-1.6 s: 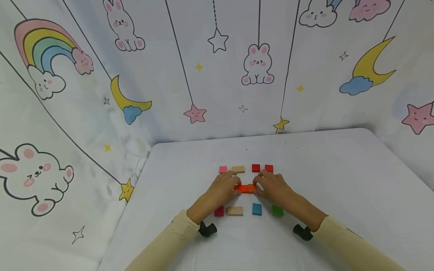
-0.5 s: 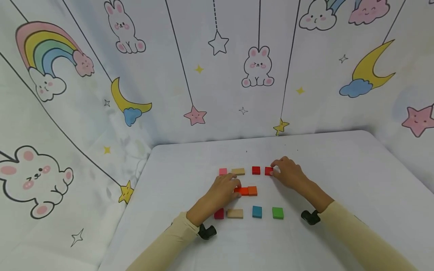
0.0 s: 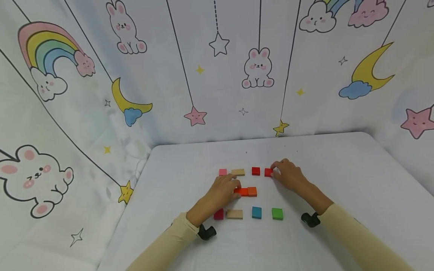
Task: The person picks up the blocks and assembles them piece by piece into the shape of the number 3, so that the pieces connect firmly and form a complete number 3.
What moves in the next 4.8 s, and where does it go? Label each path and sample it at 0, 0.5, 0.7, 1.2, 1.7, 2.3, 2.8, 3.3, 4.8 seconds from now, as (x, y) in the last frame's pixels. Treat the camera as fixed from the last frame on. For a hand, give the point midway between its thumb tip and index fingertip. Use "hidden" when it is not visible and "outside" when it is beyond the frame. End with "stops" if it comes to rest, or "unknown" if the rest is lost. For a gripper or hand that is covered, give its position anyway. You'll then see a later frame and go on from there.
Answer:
light red square block: (269, 172) (267, 177) (265, 179) (258, 182) (255, 183) stops
right hand: (274, 173) (272, 178) (269, 181) (262, 184) (259, 185) (259, 186) (259, 185) (261, 172) (258, 173)

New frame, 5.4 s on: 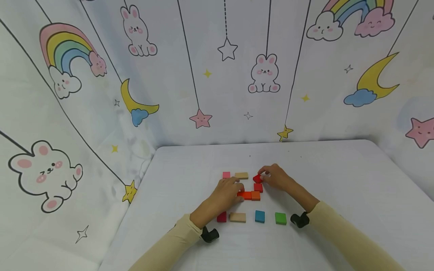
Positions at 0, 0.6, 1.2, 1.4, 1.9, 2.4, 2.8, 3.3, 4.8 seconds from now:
right hand: (262, 178) (262, 178) (254, 173) (250, 173) (245, 174) (246, 176) (248, 176) (250, 177) (230, 175)

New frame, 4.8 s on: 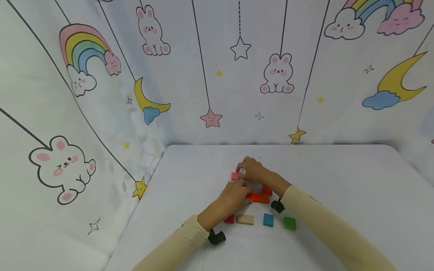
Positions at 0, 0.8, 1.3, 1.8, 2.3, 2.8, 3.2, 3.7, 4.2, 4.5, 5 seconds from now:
pink square block: (235, 176) (238, 176) (242, 177) stops
green square block: (290, 223) (290, 223) (290, 223) (290, 223) (290, 223) (290, 223) (290, 223) (290, 223) (291, 223) (288, 220) (277, 209)
right hand: (239, 176) (242, 177) (246, 178) (247, 179) (247, 179) (248, 179) (256, 179) (283, 208) (297, 230) (294, 226) (283, 216)

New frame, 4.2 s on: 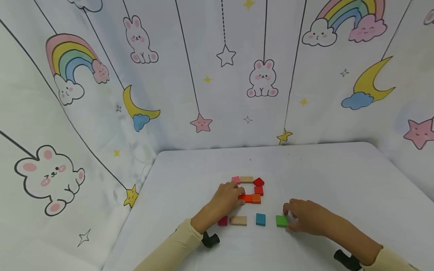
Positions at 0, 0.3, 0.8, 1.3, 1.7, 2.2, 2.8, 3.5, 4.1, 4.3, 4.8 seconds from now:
green square block: (281, 221) (278, 218) (267, 208) (263, 207) stops
right hand: (287, 226) (284, 223) (273, 214) (267, 213) (267, 212) (266, 215) (264, 224) (268, 224) (268, 223) (266, 222) (248, 221)

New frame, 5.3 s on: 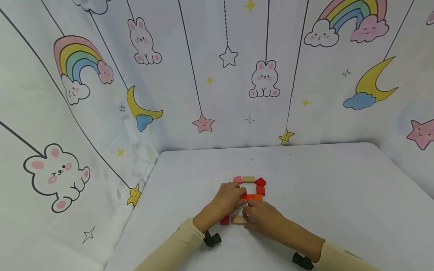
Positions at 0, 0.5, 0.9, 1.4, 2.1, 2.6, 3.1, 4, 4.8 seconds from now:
natural wood rectangular block: (240, 220) (245, 219) (249, 220) (250, 220) (251, 220) (252, 220) (252, 220) hidden hidden
right hand: (247, 225) (254, 224) (257, 225) (259, 226) (259, 226) (260, 226) (260, 226) (240, 226) (229, 222)

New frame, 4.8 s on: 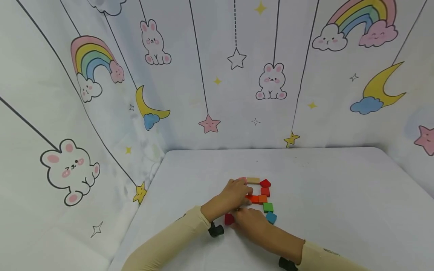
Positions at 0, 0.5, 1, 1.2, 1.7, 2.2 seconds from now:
crimson square block: (229, 219) (235, 219) (240, 218) stops
right hand: (233, 222) (239, 225) (245, 224) stops

